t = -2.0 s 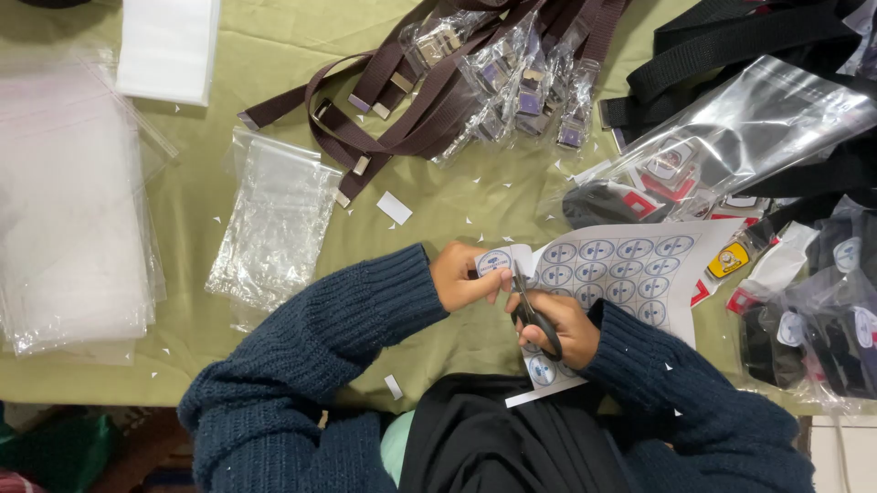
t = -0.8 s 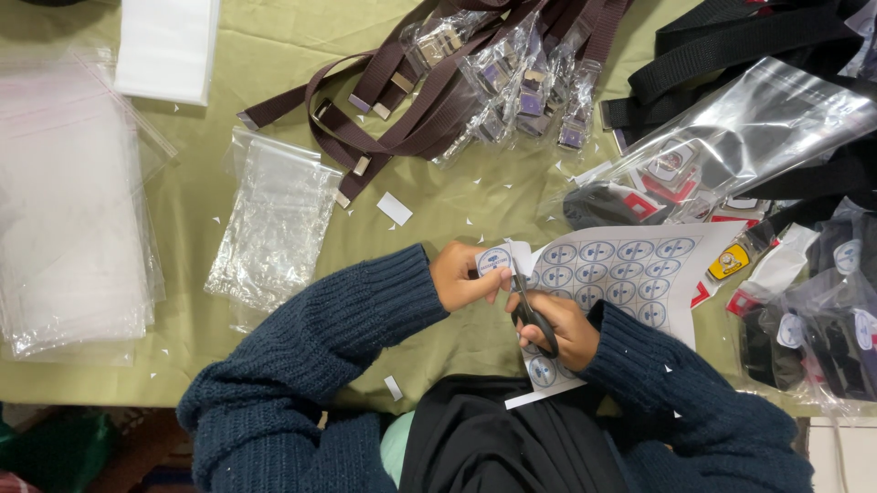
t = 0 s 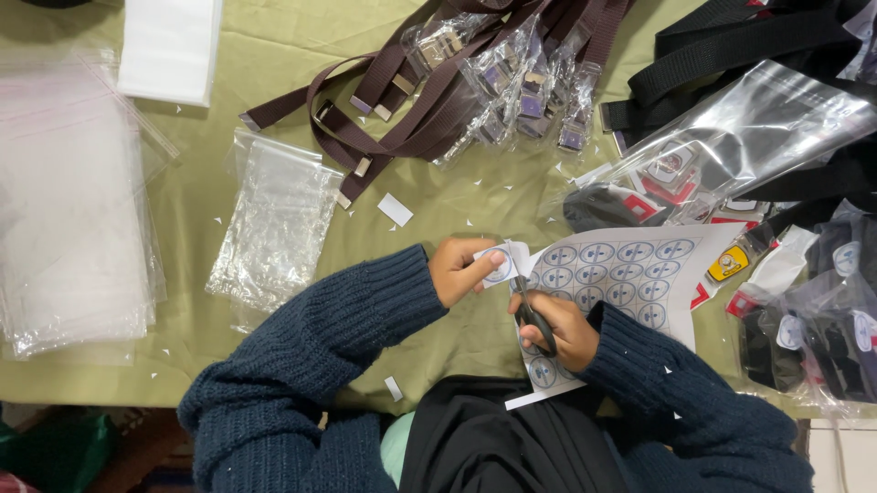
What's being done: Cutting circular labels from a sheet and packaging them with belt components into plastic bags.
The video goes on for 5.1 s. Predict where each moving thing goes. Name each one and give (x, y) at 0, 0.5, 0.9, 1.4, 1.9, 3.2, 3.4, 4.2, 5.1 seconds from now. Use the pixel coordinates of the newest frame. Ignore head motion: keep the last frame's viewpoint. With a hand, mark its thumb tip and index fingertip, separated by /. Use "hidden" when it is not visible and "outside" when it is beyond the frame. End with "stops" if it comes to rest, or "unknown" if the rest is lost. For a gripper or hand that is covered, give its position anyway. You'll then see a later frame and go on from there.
single round blue label: (496, 264) (499, 278) stops
left hand: (503, 253)/(494, 280) (509, 271)/(485, 293) (516, 277)/(484, 304) (516, 275)/(482, 304) (516, 276)/(486, 305) (516, 282)/(484, 307) (513, 281)/(482, 302) stops

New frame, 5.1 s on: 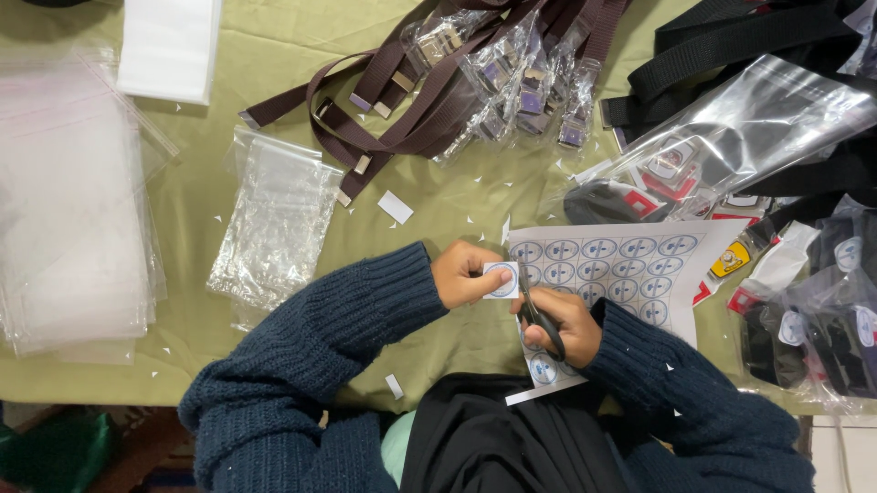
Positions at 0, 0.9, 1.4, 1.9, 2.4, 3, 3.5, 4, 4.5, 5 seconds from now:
single round blue label: (502, 279) (502, 271) (500, 270) (498, 267) (499, 262) (505, 256) (505, 274) stops
left hand: (510, 274)/(483, 298) (509, 260)/(487, 283) (506, 260)/(489, 279) (506, 259)/(489, 278) (506, 253)/(492, 277) (509, 261)/(507, 248) (509, 263)/(497, 271) stops

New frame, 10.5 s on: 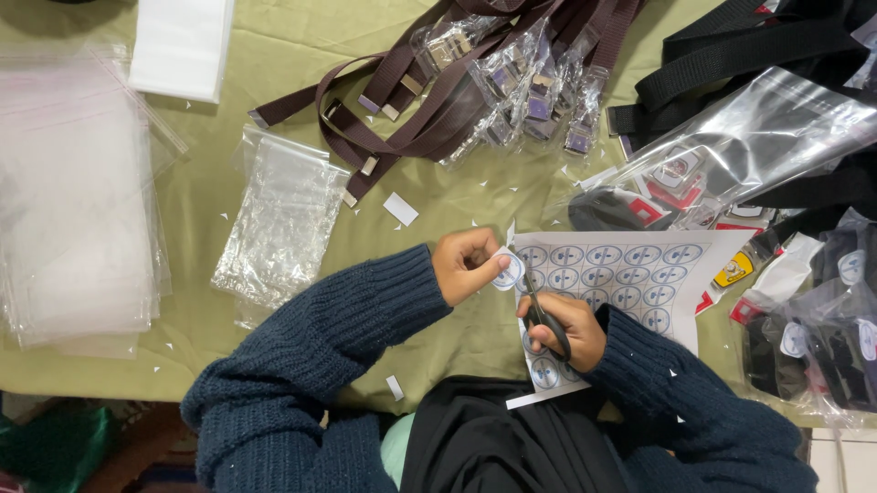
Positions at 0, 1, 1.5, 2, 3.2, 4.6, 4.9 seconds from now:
single round blue label: (506, 268) (503, 240) (517, 276) (519, 277) (516, 276) (512, 266) (511, 263)
left hand: (507, 258)/(498, 267) (510, 249)/(500, 263) (517, 285)/(498, 304) (518, 289)/(503, 306) (518, 288)/(503, 307) (509, 272)/(489, 289) (506, 266)/(490, 284)

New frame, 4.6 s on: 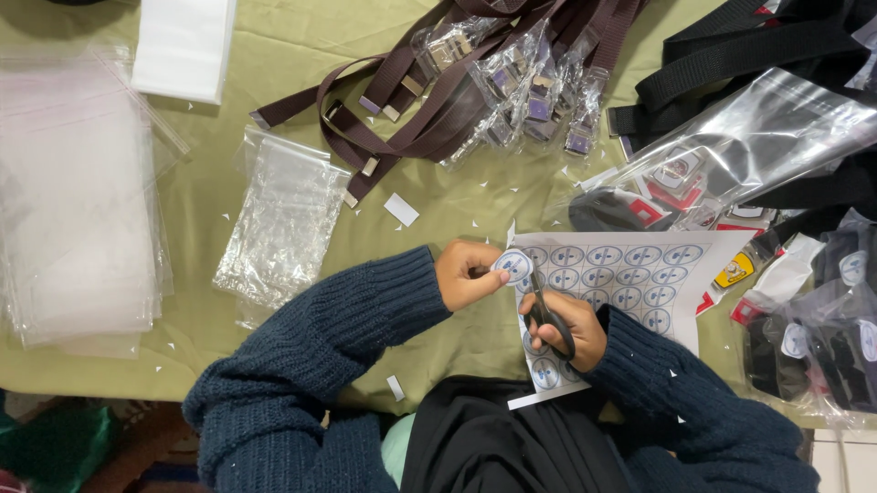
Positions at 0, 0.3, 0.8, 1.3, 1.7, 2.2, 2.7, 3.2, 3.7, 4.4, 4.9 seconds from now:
black-handled scissors: (543, 311) (544, 310) (539, 311) (535, 315) (522, 327) (506, 338) stops
sheet of round blue labels: (611, 303) (611, 303) (611, 303) (611, 303) (611, 303) (611, 303) (611, 303) (617, 312) (613, 329) (595, 313) (594, 270)
single round blue label: (513, 267) (511, 263) (510, 258) (510, 251) (514, 247) (510, 262) (528, 287) (719, 218) (778, 177) hidden hidden
clear bag with coiled black belt: (725, 156) (725, 156) (725, 156) (725, 156) (725, 156) (725, 156) (725, 156) (725, 156) (717, 165) (779, 234) (782, 284)
left hand: (509, 273)/(490, 289) (507, 266)/(490, 285) (505, 257)/(495, 276) (505, 247)/(499, 262) (498, 242)/(505, 256) (520, 268)/(516, 263) (523, 284)/(536, 275) (509, 270)/(535, 241) (514, 281)/(545, 261) (511, 277)/(523, 226) (529, 284)/(516, 226)
right hand: (539, 327)/(521, 314) (537, 326)/(522, 313) (536, 325)/(523, 314) (527, 332)/(522, 300) (520, 343)/(526, 314) (533, 341)/(519, 320) (552, 310)/(540, 296) (656, 267)/(717, 239) (690, 228)/(771, 193) (797, 295)/outside (814, 336)/(854, 392)

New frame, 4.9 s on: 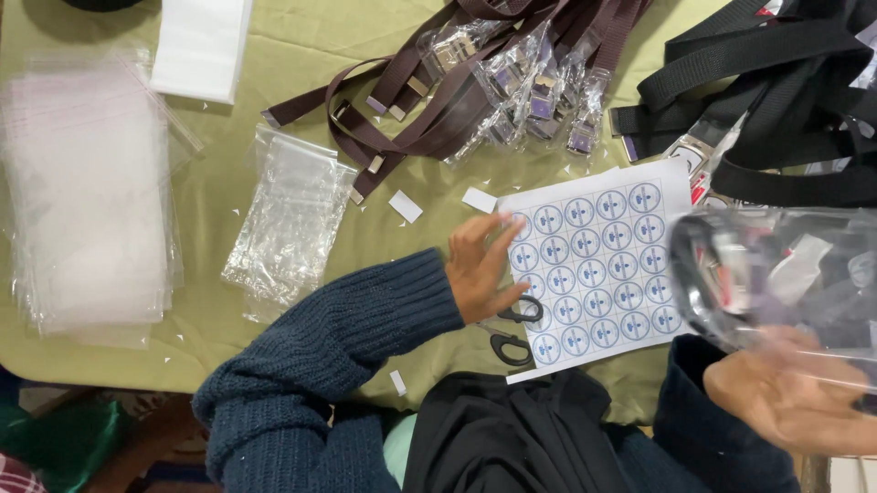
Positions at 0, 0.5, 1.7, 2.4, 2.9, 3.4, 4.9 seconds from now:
single round blue label: hidden hidden (680, 237) (715, 258) (658, 260) (732, 261) (639, 300)
clear bag with coiled black belt: (781, 285) (720, 311) (639, 221) (611, 243) (612, 254) (607, 244) (603, 258)
left hand: (530, 286)/(516, 227) (535, 339)/(562, 266) (475, 240)/(520, 215) (482, 225)/(498, 226) (492, 227)/(507, 209) (485, 224)/(505, 195) (494, 270)/(519, 201)
right hand: (815, 338)/(855, 395) (804, 389)/(826, 361) (613, 317)/(691, 258) (742, 306)/(737, 275) (680, 279)/(682, 274) (748, 288)/(747, 273) (663, 301)/(669, 275)

